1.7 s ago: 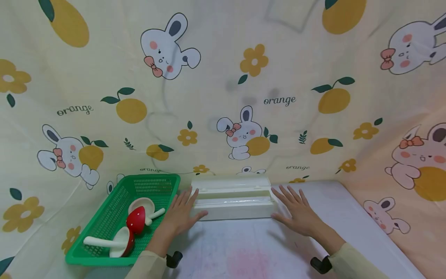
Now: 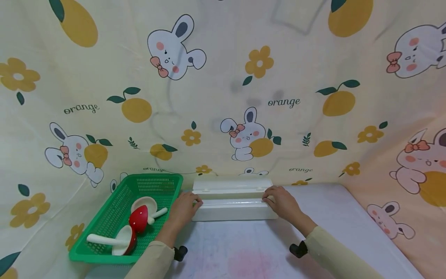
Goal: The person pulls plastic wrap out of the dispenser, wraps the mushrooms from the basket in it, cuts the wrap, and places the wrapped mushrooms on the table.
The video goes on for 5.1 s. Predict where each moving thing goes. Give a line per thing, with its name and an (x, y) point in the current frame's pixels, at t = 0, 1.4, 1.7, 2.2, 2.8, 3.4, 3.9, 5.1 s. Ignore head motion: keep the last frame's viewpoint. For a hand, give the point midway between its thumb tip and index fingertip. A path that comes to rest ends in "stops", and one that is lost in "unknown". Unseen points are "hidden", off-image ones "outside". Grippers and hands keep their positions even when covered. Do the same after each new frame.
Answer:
clear plastic wrap sheet: (233, 202) (236, 197) (235, 196) (235, 193) (235, 191) (235, 188) (235, 184) (236, 178)
left hand: (206, 204) (208, 194) (207, 191) (206, 186) (206, 180) (205, 174) (204, 169) (202, 157)
right hand: (268, 201) (272, 191) (272, 188) (274, 184) (275, 180) (276, 174) (277, 169) (281, 155)

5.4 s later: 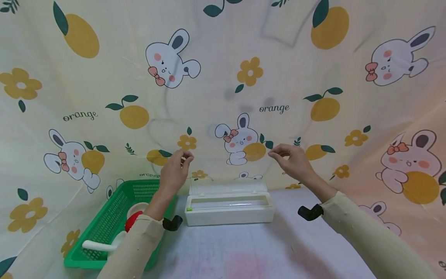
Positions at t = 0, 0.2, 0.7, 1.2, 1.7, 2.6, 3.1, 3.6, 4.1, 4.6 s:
clear plastic wrap sheet: (231, 179) (231, 178) (230, 177) (230, 185) (231, 202) (233, 239) (233, 249) stops
left hand: (197, 158) (197, 156) (196, 155) (192, 170) (192, 202) (199, 262) outside outside outside (194, 276)
right hand: (274, 155) (274, 153) (275, 151) (279, 167) (285, 198) (286, 260) (283, 274) outside (279, 275) (279, 276)

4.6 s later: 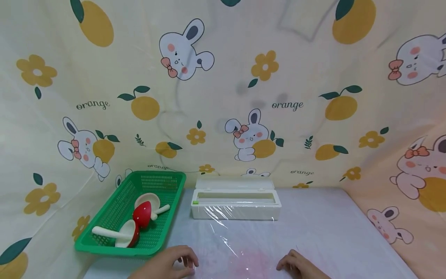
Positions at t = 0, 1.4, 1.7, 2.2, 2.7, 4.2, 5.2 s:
red-capped toy mushroom: (148, 202) (148, 202) (148, 202) (148, 202) (148, 202) (149, 190) (179, 193)
left hand: (200, 269) (153, 201) (150, 195) (150, 193) (146, 198) (141, 183) (172, 185)

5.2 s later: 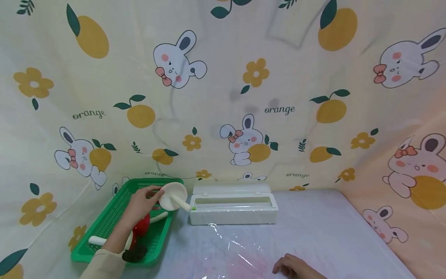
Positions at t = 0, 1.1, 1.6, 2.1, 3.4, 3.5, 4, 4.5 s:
red-capped toy mushroom: (175, 198) (217, 232) (225, 235) (230, 239) stops
left hand: (168, 191) (214, 222) (219, 225) (226, 230) (220, 243) (216, 251) (205, 274) (204, 262)

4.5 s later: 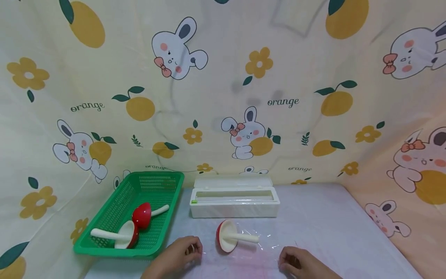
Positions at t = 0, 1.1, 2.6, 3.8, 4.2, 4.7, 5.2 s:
clear plastic wrap sheet: (239, 248) (240, 229) (236, 223) (237, 217) (239, 213) (238, 208) (238, 205)
red-capped toy mushroom: (231, 236) (230, 224) (229, 223) (230, 217) (232, 213) (230, 206) (231, 204)
left hand: (206, 255) (210, 221) (224, 222) (230, 219) (230, 212) (227, 204) (228, 205)
right hand: (283, 265) (281, 229) (257, 222) (258, 213) (260, 209) (255, 208) (258, 205)

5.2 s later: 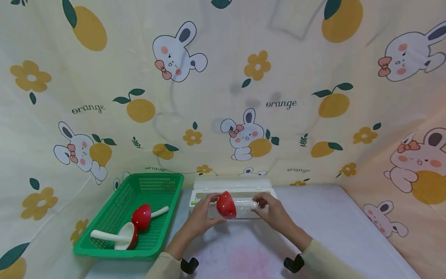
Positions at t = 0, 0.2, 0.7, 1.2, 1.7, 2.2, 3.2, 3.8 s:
clear plastic wrap sheet: (238, 206) (238, 204) (239, 196) (239, 190) (239, 184) (239, 180) (239, 177) (240, 183)
red-capped toy mushroom: (230, 205) (230, 202) (232, 193) (232, 183) (231, 177) (230, 173) (231, 167) (232, 177)
left hand: (228, 206) (228, 203) (229, 193) (228, 184) (228, 178) (227, 174) (227, 168) (227, 177)
right hand: (257, 206) (256, 204) (258, 194) (259, 184) (258, 179) (258, 174) (260, 168) (259, 175)

